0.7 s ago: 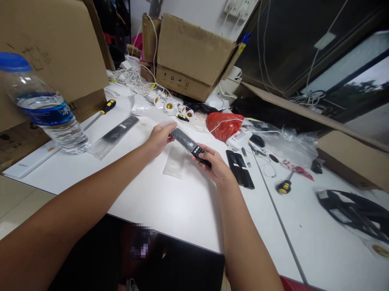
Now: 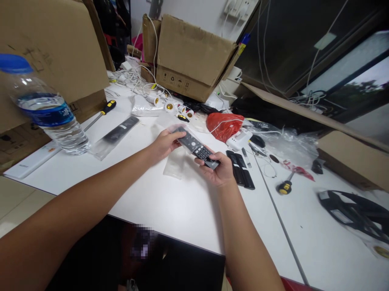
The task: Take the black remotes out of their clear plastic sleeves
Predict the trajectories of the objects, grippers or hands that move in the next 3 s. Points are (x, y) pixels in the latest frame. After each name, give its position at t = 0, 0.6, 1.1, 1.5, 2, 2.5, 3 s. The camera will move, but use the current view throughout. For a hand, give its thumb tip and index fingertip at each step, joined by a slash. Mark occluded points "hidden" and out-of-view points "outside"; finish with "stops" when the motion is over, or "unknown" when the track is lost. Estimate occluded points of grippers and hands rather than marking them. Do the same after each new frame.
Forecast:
black remote control: (198, 149) (196, 146) (190, 141) (185, 136) (184, 136) (181, 134) (180, 133)
clear plastic sleeve: (184, 137) (189, 142) (189, 140) (185, 136) (186, 136) (183, 135) (182, 134)
left hand: (187, 134)/(186, 127) (186, 129)/(186, 129) (185, 126)/(186, 128) (177, 127)/(179, 128) (178, 127)/(180, 127) (176, 124)/(177, 126) (176, 125)/(176, 128)
right hand: (210, 158)/(201, 146) (212, 147)/(210, 149) (208, 139)/(205, 144) (207, 139)/(204, 144) (201, 145)/(204, 145) (200, 143)/(201, 146) (199, 144)/(199, 147)

